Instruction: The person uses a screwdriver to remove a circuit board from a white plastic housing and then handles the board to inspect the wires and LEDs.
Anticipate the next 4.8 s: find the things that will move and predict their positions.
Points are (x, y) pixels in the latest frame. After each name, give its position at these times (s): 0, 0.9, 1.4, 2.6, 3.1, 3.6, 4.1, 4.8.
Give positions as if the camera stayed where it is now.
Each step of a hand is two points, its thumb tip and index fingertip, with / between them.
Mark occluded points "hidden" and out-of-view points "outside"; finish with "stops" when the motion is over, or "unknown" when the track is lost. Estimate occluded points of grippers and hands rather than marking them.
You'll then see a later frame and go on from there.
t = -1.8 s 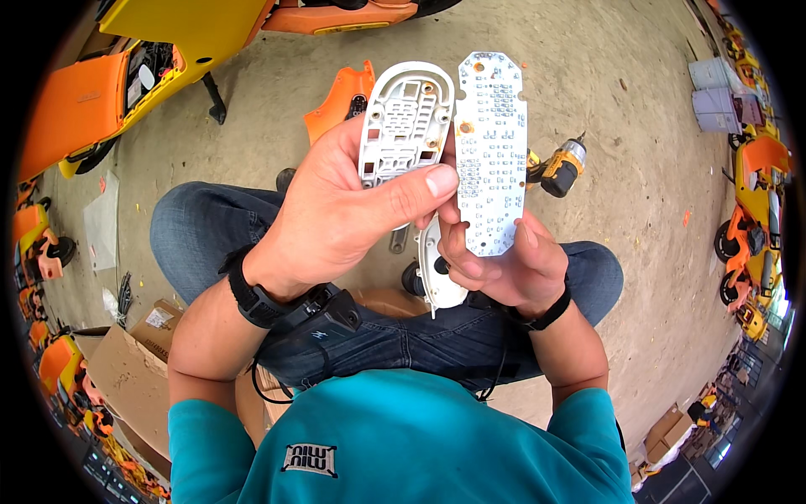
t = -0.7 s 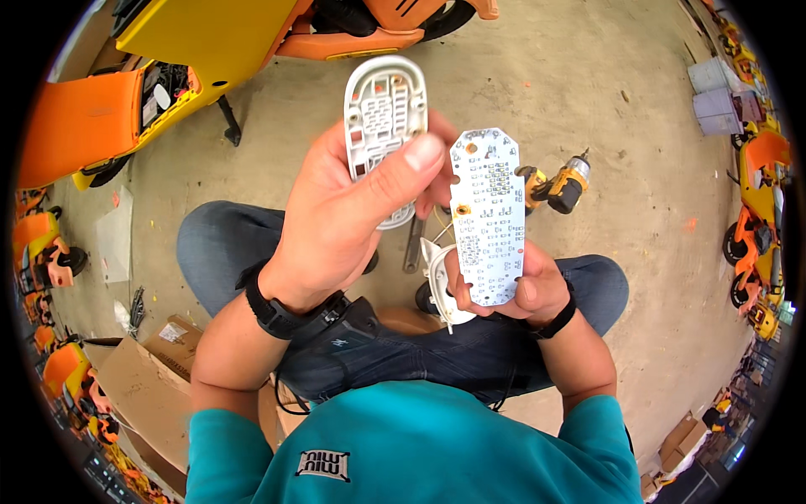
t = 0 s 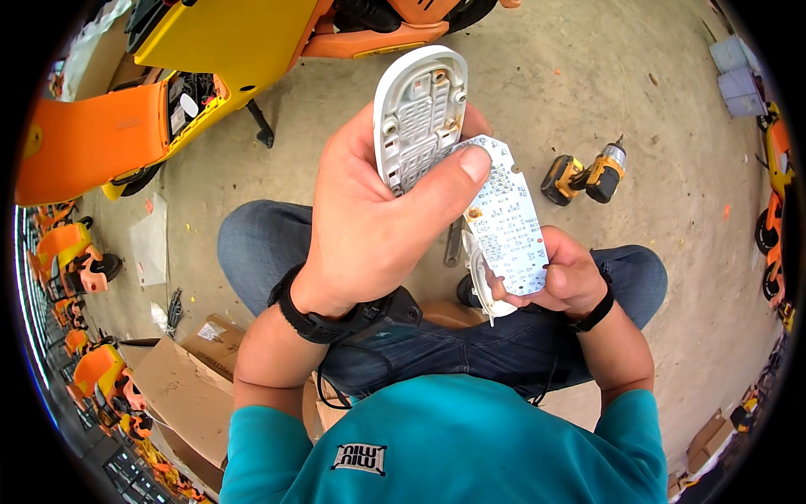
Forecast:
white oval plastic display grid: (419, 123) (434, 133) (410, 134) (402, 129) (404, 147) (442, 142) (467, 154) (484, 151)
white LED circuit board: (502, 217) (494, 217) (493, 219) (490, 214) (515, 191) (535, 165) (538, 157) (541, 154)
white plastic housing: (485, 280) (486, 282) (484, 282) (486, 283) (498, 274) (507, 262) (508, 260) (514, 268)
left hand: (480, 159)/(475, 123) (476, 173)/(474, 131) (469, 184)/(466, 126) (455, 174)/(462, 124) (336, 88)/(466, 101) (422, 127)/(449, 112) (443, 133)/(454, 121) (449, 139)/(462, 124)
right hand: (564, 276)/(486, 270) (549, 279)/(478, 275) (547, 280)/(477, 276) (548, 272)/(477, 273) (558, 264)/(486, 252) (575, 230)/(502, 227) (573, 216)/(507, 216) (580, 211)/(511, 204)

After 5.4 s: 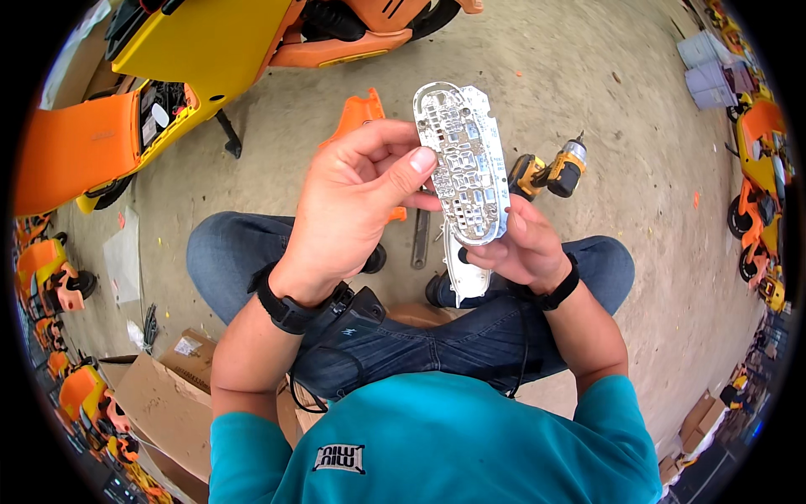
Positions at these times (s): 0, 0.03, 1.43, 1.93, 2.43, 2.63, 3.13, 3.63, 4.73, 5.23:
white oval plastic display grid: (460, 164) (460, 164) (465, 165) (463, 165) (452, 158) (418, 139) (379, 158) (380, 153) (366, 172) (366, 174)
white LED circuit board: (487, 159) (488, 159) (470, 166) (467, 166) (486, 157) (476, 157) (480, 162) (469, 185) (460, 192) (456, 194)
left hand: (428, 152)/(441, 137) (429, 153)/(441, 137) (437, 160)/(433, 136) (439, 157)/(428, 139) (422, 146)/(417, 129) (387, 128)/(386, 111) (353, 114)/(396, 119) (439, 167)/(439, 143) (434, 190)/(410, 138) (431, 189)/(409, 125)
right hand: (520, 212)/(460, 213) (520, 213)/(459, 211) (517, 214)/(452, 199) (517, 214)/(452, 206) (517, 211)/(456, 215) (520, 209)/(458, 215) (523, 214)/(457, 217) (525, 236)/(450, 239) (534, 214)/(458, 239) (527, 212)/(456, 239)

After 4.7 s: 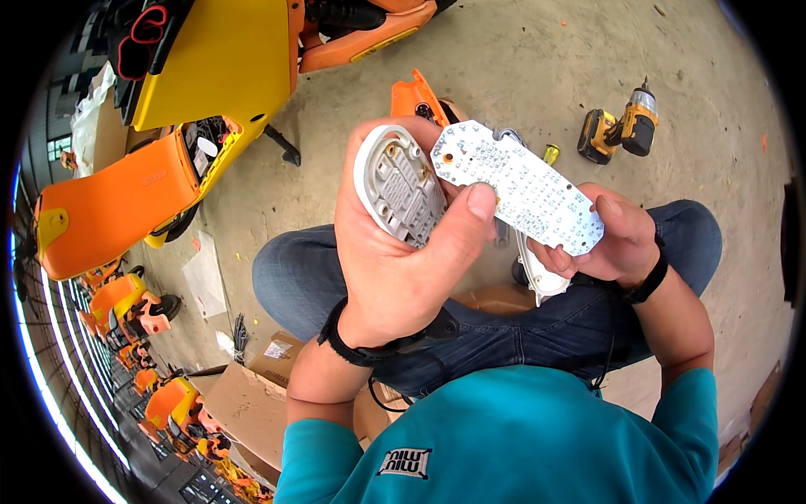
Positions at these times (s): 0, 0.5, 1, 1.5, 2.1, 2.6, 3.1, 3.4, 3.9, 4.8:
white oval plastic display grid: (402, 188) (403, 189) (397, 186) (371, 206) (374, 254) (380, 260) (369, 230) (370, 197) stops
white LED circuit board: (520, 186) (516, 189) (510, 199) (484, 220) (489, 212) (487, 212) (489, 213) (501, 199) (497, 195) (481, 185)
white plastic housing: (543, 267) (542, 269) (542, 271) (564, 176) (572, 158) (574, 157) (566, 172) (567, 262) (558, 261) (549, 165)
left hand: (486, 195)/(446, 135) (482, 194)/(442, 118) (480, 189)/(443, 126) (459, 215)/(425, 163) (413, 199)/(405, 171) (431, 197)/(409, 170) (448, 200)/(413, 164) (460, 194)/(416, 165) (453, 185)/(420, 172) (456, 200)/(417, 130)
right hand: (612, 200)/(529, 236) (604, 199)/(526, 235) (599, 209)/(518, 236) (553, 278)/(552, 246) (548, 269)/(563, 219) (545, 269)/(562, 216) (564, 251)/(557, 235) (579, 198)/(550, 246) (573, 200)/(541, 239) (539, 245)/(539, 201)

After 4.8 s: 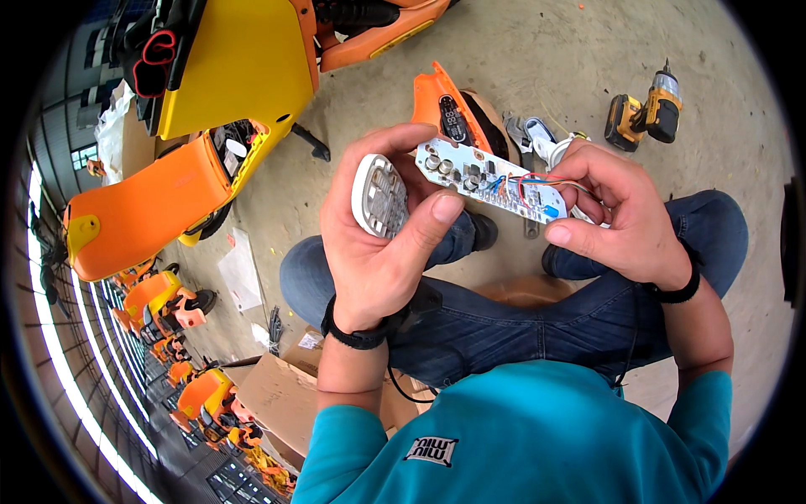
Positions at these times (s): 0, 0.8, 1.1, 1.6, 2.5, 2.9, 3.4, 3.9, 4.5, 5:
white oval plastic display grid: (380, 198) (381, 196) (373, 195) (372, 195) (376, 197) (379, 195) (380, 193) (378, 180) stops
white plastic housing: (563, 156) (570, 233) (573, 241) (565, 240) (567, 247) (565, 247) (558, 251) (551, 255) stops
left hand: (463, 197)/(423, 130) (446, 185)/(427, 154) (433, 182)/(419, 156) (437, 180)/(418, 164) (435, 181)/(418, 170) (435, 183)/(416, 170) (435, 185)/(419, 173) (434, 180)/(424, 171) (439, 180)/(426, 167) (441, 182)/(427, 167)
right hand: (554, 239)/(555, 193) (582, 182)/(559, 218) (584, 175)/(554, 215) (581, 176)/(550, 212) (575, 179)/(549, 221) (574, 178)/(550, 223) unknown

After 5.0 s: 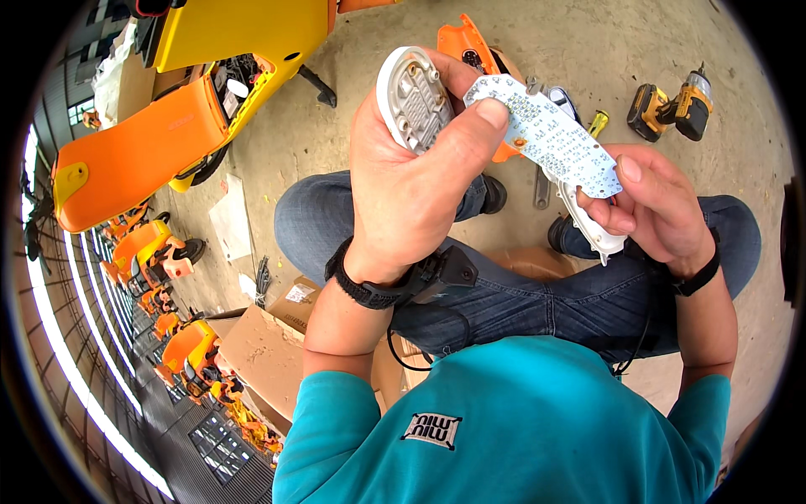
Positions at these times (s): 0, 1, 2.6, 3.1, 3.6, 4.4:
left hand: (496, 112)/(478, 93) (490, 112)/(478, 91) (494, 113)/(480, 92) (498, 103)/(479, 90) (498, 99)/(478, 85) (481, 101)/(476, 90)

